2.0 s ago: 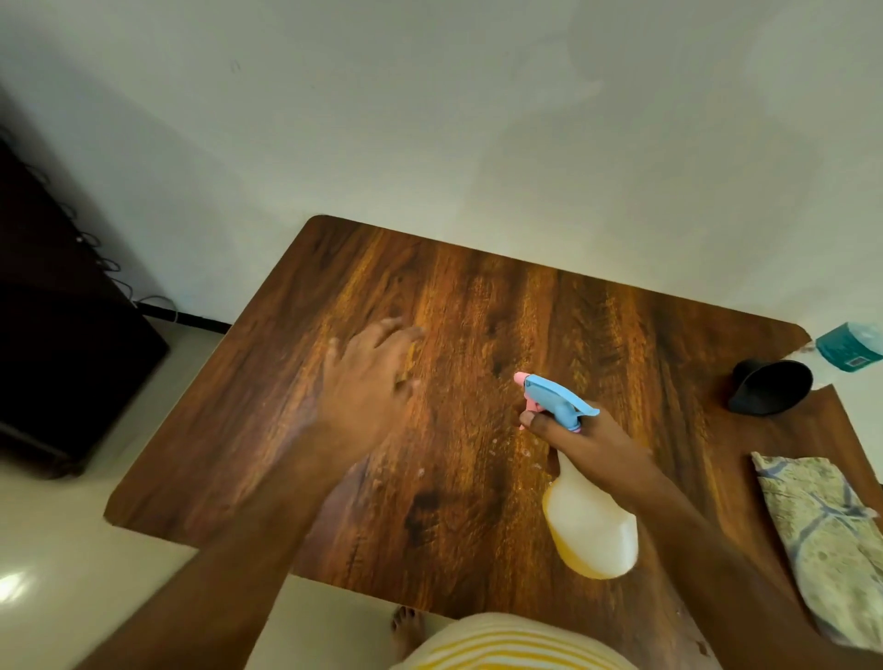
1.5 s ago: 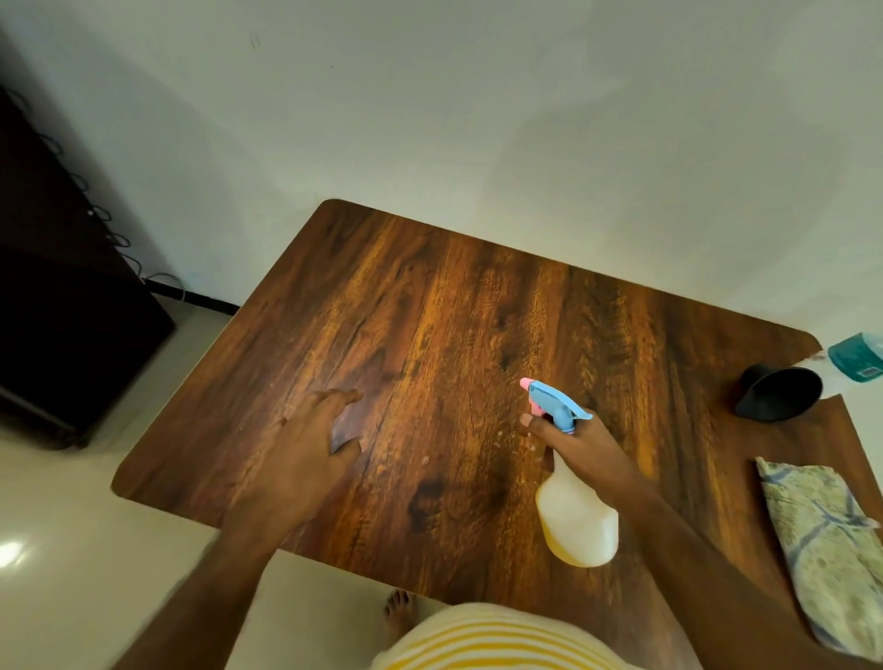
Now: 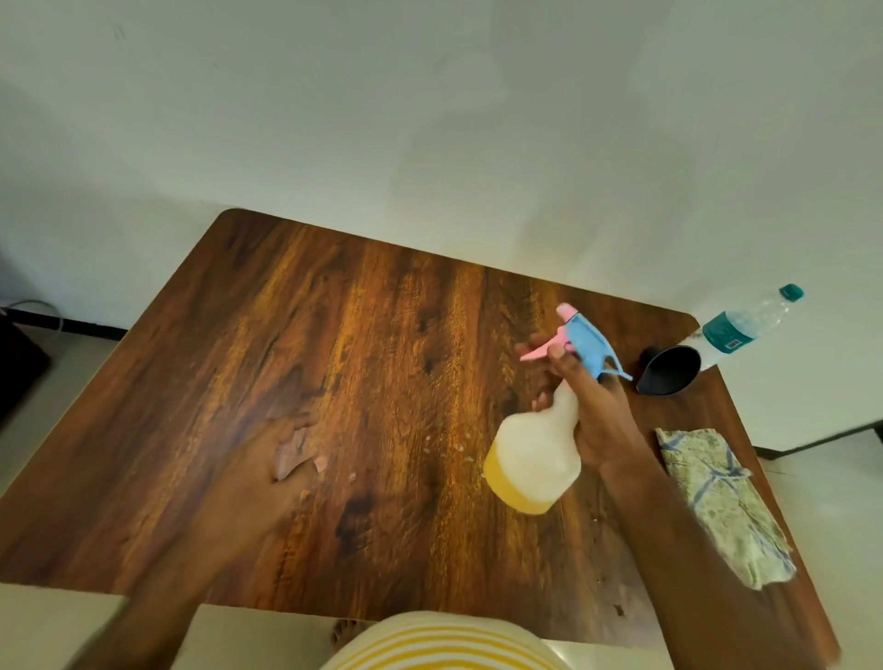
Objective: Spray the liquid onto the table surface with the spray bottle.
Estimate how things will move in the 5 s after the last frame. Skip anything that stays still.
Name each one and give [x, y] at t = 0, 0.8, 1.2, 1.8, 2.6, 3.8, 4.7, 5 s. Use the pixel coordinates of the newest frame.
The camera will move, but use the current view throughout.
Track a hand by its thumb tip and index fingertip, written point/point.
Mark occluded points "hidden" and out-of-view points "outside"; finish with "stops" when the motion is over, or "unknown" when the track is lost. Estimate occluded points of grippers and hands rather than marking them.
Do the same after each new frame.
spray bottle with blue and pink trigger: [541, 445] [525, 404] [543, 484] [567, 518] [565, 494] [516, 398] [524, 405] [532, 417]
left hand: [318, 466]/[315, 419] [473, 390]/[526, 419] [431, 433]/[460, 461] [392, 459]/[420, 485] [387, 456]/[410, 477] [473, 419]/[498, 411] [495, 448]/[498, 410] [499, 457]/[506, 420]
right hand: [556, 348]/[549, 324] [556, 308]/[542, 292] [534, 408]/[536, 383] [560, 443]/[564, 430] [553, 420]/[560, 416] [637, 313]/[617, 314] [624, 323]/[611, 314] [638, 351]/[632, 320]

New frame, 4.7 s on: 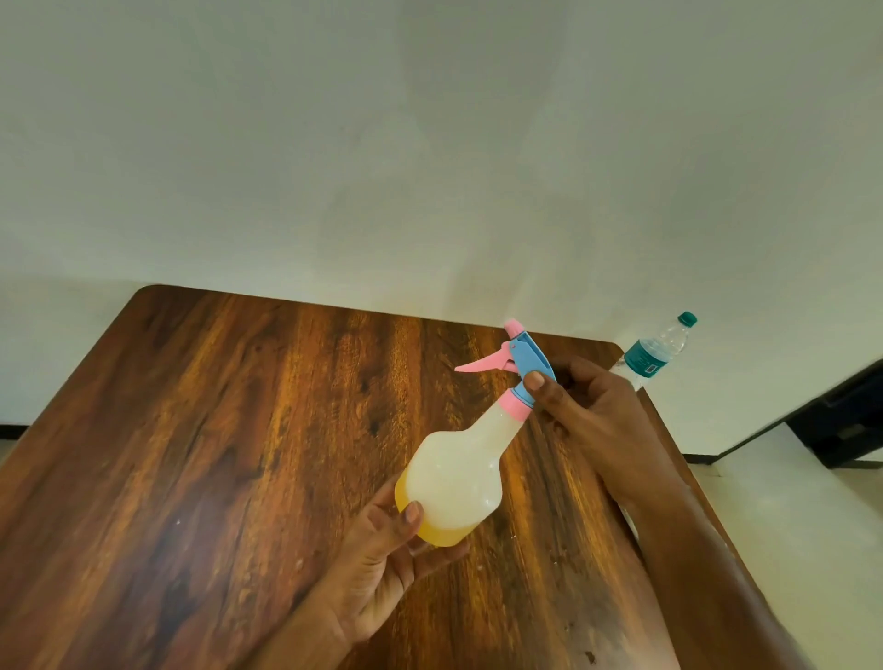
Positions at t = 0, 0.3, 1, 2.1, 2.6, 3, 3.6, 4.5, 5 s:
spray bottle with blue and pink trigger: [459, 470] [468, 481] [480, 484] [496, 537] [523, 600] [524, 590] [512, 581] [471, 595] [468, 588]
left hand: [436, 519]/[440, 473] [440, 528]/[448, 482] [441, 528]/[470, 494] [472, 597]/[462, 544] [362, 589]/[368, 569] [369, 585]/[377, 565] [428, 553]/[428, 542] [466, 484]/[467, 491] [472, 473]/[482, 474]
right hand: [536, 382]/[527, 372] [552, 407]/[543, 379] [554, 401]/[522, 381] [499, 445]/[494, 425] [502, 511]/[503, 488] [502, 502]/[499, 473] [485, 494]/[485, 473] [452, 524]/[453, 493] [459, 514]/[459, 493]

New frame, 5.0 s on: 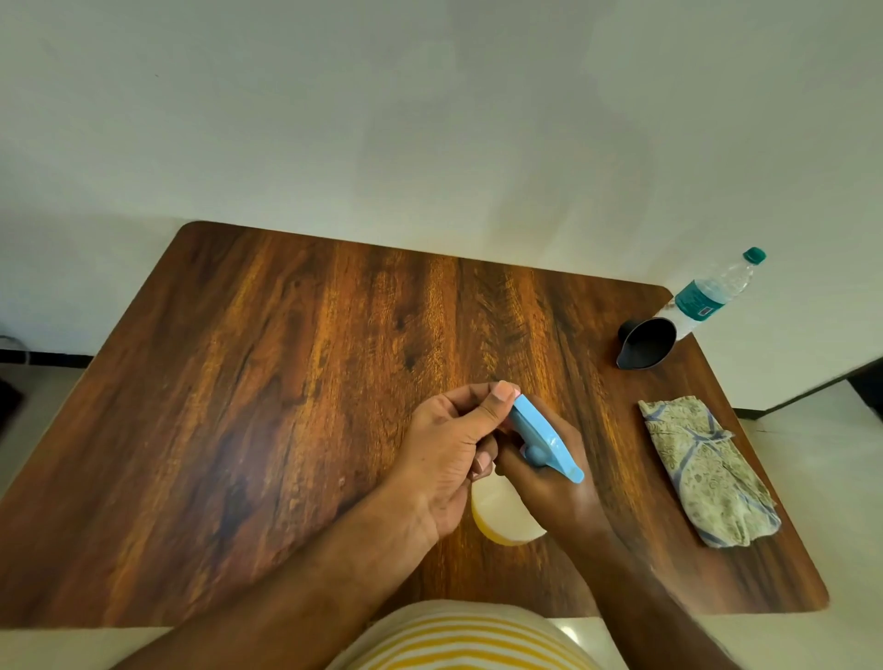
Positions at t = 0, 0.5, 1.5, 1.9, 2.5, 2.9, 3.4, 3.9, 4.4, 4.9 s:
spray bottle with blue and pink trigger: [502, 503] [530, 502] [550, 507] [544, 502] [540, 493] [541, 493] [541, 489] [542, 488] [545, 493] [544, 499]
left hand: [511, 393]/[521, 397] [476, 393]/[483, 334] [501, 407]/[519, 349] [502, 381]/[509, 355] [492, 379]/[497, 350] [495, 377]/[502, 350] [490, 373]/[498, 354] [493, 374]/[499, 352] [493, 389]/[499, 354] [487, 382]/[493, 360]
right hand: [495, 437]/[495, 418] [492, 434]/[485, 403] [489, 430]/[487, 412] [484, 424]/[483, 406] [479, 416]/[476, 397] [478, 418]/[477, 399] [481, 414]/[478, 396] [479, 412]/[480, 401] [482, 417]/[481, 405] [482, 421]/[480, 410]

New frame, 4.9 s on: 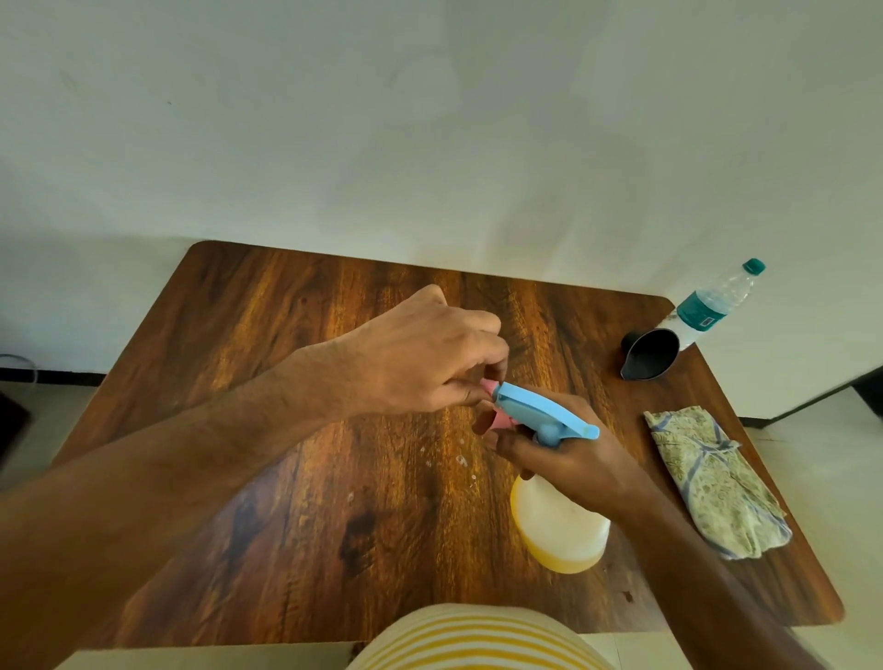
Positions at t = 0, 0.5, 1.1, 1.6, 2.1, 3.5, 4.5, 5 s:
spray bottle with blue and pink trigger: [556, 512] [556, 517] [550, 520] [571, 546] [571, 534] hidden [555, 542] [621, 550]
left hand: [497, 397]/[503, 376] [503, 410]/[512, 372] [499, 407]/[518, 360] [333, 379]/[351, 320] [324, 388]/[339, 329] [292, 433]/[299, 369] [253, 437]/[258, 381] [443, 501]/[461, 457]
right hand: [494, 436]/[490, 425] [492, 441]/[485, 423] [486, 439]/[479, 424] [507, 454]/[508, 439] [515, 439]/[521, 435] unknown

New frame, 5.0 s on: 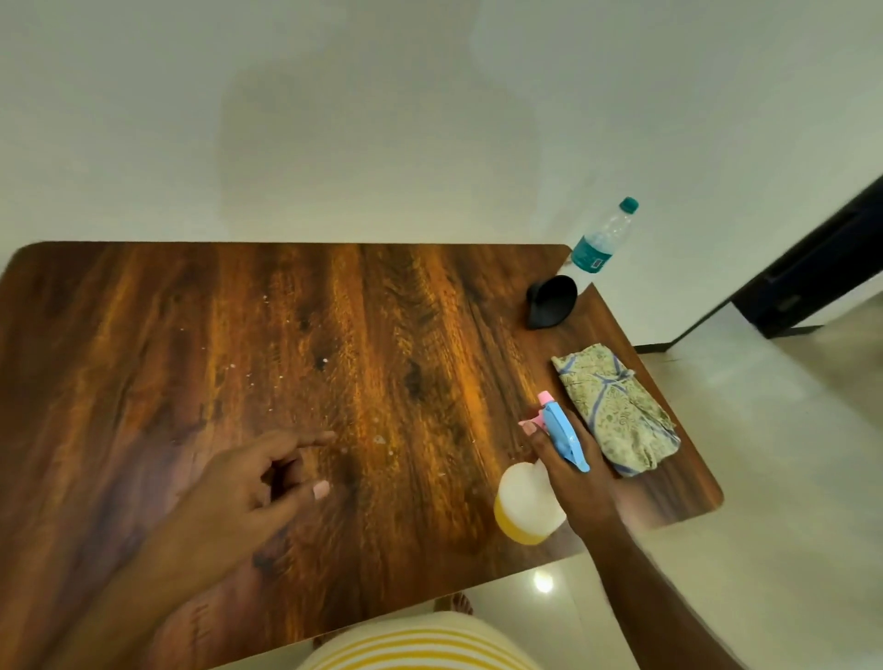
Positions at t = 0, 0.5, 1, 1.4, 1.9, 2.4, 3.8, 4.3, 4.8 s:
spray bottle with blue and pink trigger: [531, 493] [554, 462] [568, 413] [554, 415] [558, 416] [545, 391] [537, 344] stops
clear plastic bottle with teal label: [593, 253] [593, 253] [593, 253] [593, 253] [593, 253] [593, 253] [593, 253] [587, 243] [581, 234]
left hand: [323, 495]/[337, 446] [498, 472]/[499, 429] [547, 440]/[555, 410] [522, 440]/[528, 406] [478, 462]/[488, 423] [482, 480]/[494, 437] unknown
right hand: [531, 432]/[540, 400] [578, 400]/[583, 390] [596, 363]/[591, 360] [574, 375]/[578, 375] [576, 389]/[586, 381] [564, 359]/[576, 364] unknown

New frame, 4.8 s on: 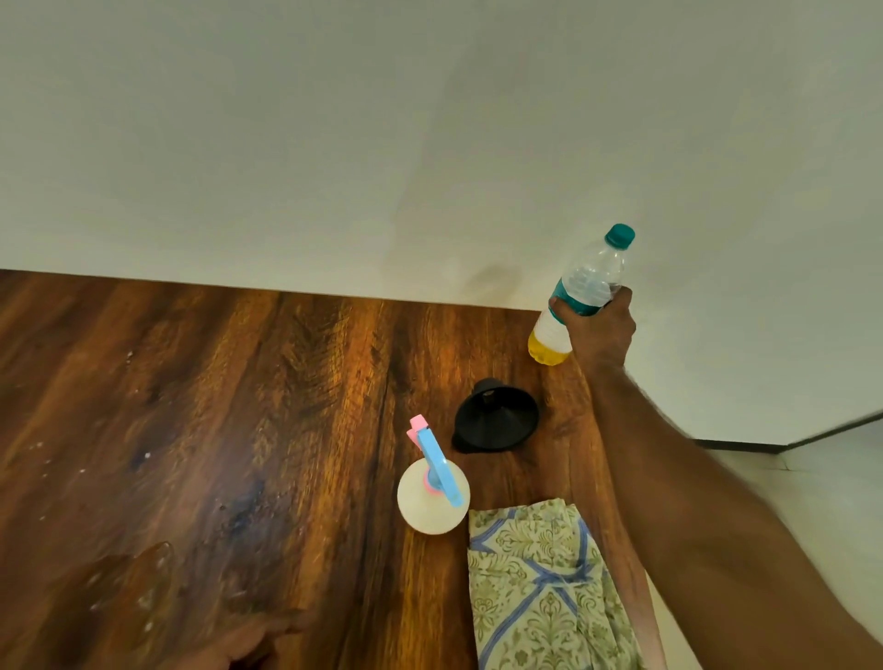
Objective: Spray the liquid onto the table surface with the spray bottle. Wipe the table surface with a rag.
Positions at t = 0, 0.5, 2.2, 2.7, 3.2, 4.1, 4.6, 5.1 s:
spray bottle with blue and pink trigger: [433, 492] [433, 492] hidden hidden [564, 404] [564, 404] [564, 404] hidden
clear plastic bottle with teal label: [573, 314] [577, 297] [577, 297] [577, 297] [577, 297] [577, 297] [577, 297] hidden
black funnel: [495, 417] hidden [496, 323] stops
green patterned rag with blue stripes: [549, 591] [549, 591] [549, 591] [549, 591] [549, 591] [545, 641] [535, 618] [316, 606]

